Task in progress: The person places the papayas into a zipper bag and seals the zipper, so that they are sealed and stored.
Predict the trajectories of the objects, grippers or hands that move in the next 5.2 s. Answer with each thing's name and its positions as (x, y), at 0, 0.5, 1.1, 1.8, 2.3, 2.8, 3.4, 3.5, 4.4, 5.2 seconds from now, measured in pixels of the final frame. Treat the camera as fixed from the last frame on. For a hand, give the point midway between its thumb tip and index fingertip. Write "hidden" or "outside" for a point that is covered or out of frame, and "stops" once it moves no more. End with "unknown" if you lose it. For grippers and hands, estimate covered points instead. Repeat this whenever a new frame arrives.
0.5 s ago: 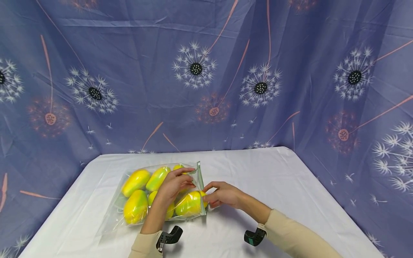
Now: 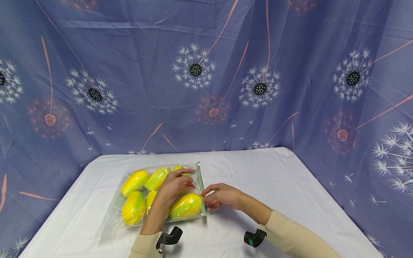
yellow-green papaya: (185, 206) (183, 207) (180, 208) (179, 208) stops
left hand: (193, 176) (193, 176) (193, 176) (193, 175) (195, 177) (198, 179) (199, 182) (198, 180) (200, 161) (195, 165)
right hand: (201, 200) (199, 199) (196, 199) (194, 202) (203, 193) (210, 184) (213, 182) (213, 181) (214, 174) (209, 171)

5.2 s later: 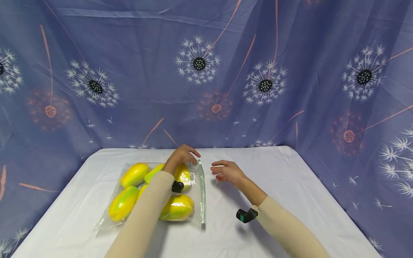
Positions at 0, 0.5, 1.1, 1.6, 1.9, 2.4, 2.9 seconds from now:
left hand: (197, 162) (197, 160) (197, 159) (196, 156) (195, 154) (194, 151) (193, 148)
right hand: (211, 169) (201, 163) (198, 161) (198, 164) (198, 169) (198, 182) (200, 195)

